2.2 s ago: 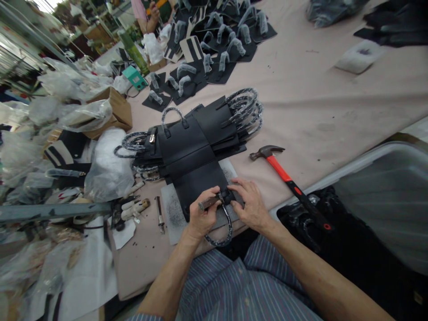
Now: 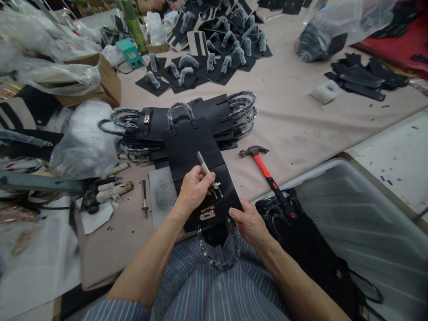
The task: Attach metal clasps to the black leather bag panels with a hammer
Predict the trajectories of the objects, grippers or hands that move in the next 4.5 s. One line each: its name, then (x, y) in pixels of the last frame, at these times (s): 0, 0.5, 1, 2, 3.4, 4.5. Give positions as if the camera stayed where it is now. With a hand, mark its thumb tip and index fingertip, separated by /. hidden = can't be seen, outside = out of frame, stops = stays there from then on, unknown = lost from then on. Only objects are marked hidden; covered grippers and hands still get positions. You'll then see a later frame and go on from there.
black leather bag panel with handles: (195, 167) (194, 164) (191, 159) (188, 156) (182, 145) (185, 144)
thick metal punch rod: (205, 167) (207, 167) (194, 167) (197, 173) (189, 157) (199, 171)
left hand: (215, 174)/(211, 178) (213, 171)/(211, 177) (209, 174)/(204, 172) (210, 178)/(207, 174) (201, 164)/(200, 162) (207, 176)/(208, 172)
right hand: (229, 211)/(222, 200) (225, 204)/(218, 196) (223, 196)/(216, 186) (220, 193)/(214, 186) (213, 182)/(214, 181) (235, 193)/(232, 191)

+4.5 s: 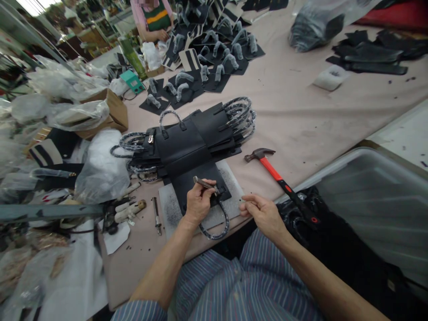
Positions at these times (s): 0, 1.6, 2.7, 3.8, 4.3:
claw hammer with red and black handle: (280, 180) (277, 180) (272, 201) (269, 180) (269, 180)
thick metal punch rod: (204, 184) (213, 186) (216, 187) (216, 187) (191, 174)
left hand: (212, 188)/(213, 184) (218, 192)/(219, 185) (218, 194)/(220, 190) (220, 191)/(221, 186) (201, 182)/(202, 176)
right hand: (244, 203)/(242, 200) (278, 189)/(279, 186) (275, 207)/(295, 212) (229, 195)/(219, 183) (225, 196)/(217, 187)

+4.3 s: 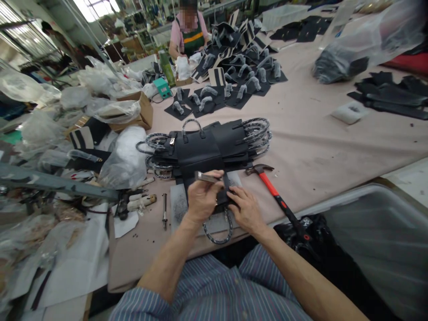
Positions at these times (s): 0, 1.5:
thick metal punch rod: (209, 178) (171, 209)
left hand: (217, 186)/(218, 182) (183, 210)/(182, 207)

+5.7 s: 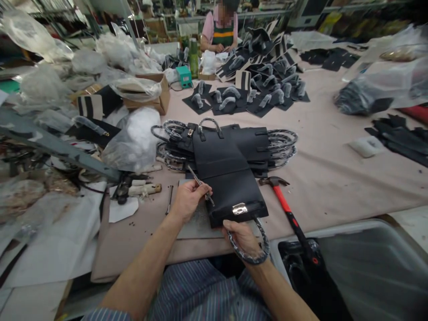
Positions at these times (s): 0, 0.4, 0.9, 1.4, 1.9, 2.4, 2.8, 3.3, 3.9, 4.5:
thick metal punch rod: (198, 180) (196, 179) (191, 182) (190, 185) (193, 186) (192, 186) (196, 191) (201, 195) (205, 203) (204, 204)
left hand: (211, 184)/(208, 187) (209, 182)/(206, 187) (204, 189)/(204, 188) (204, 193)/(203, 191) (206, 193)/(204, 192) (207, 193)/(205, 192) (209, 198)/(207, 195) (210, 201)/(210, 199) (215, 209)/(213, 204) (216, 209)/(214, 205)
right hand: (224, 221)/(229, 230) (222, 217)/(220, 217) (220, 210)/(216, 207) (221, 208)/(216, 202) (217, 209)/(213, 205) (220, 209)/(213, 213) (220, 209)/(213, 216) (218, 216)/(213, 218) (248, 252)/(241, 256) (249, 224)/(247, 210)

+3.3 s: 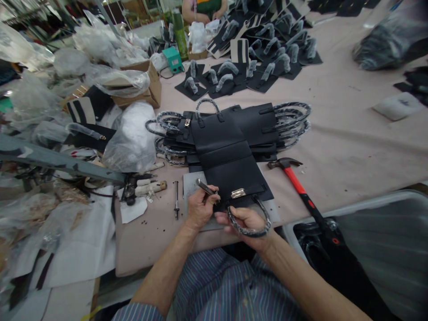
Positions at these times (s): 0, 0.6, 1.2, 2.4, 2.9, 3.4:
thick metal punch rod: (206, 188) (212, 196) (211, 198) (216, 198) (216, 195) (215, 193)
left hand: (217, 194)/(216, 192) (223, 201)/(220, 196) stops
right hand: (227, 208)/(222, 210) (262, 241)/(256, 245) (261, 212)/(257, 198) (304, 201)/(307, 194) unknown

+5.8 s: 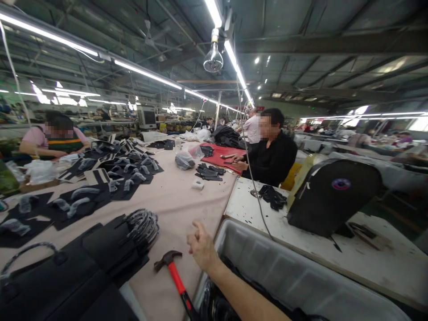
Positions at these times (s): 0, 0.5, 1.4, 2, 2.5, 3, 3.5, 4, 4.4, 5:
black leather bag panel with handles: (60, 294) (60, 294) outside outside outside outside outside outside outside outside
right hand: (190, 238)/(188, 229) outside outside outside outside outside outside outside outside outside

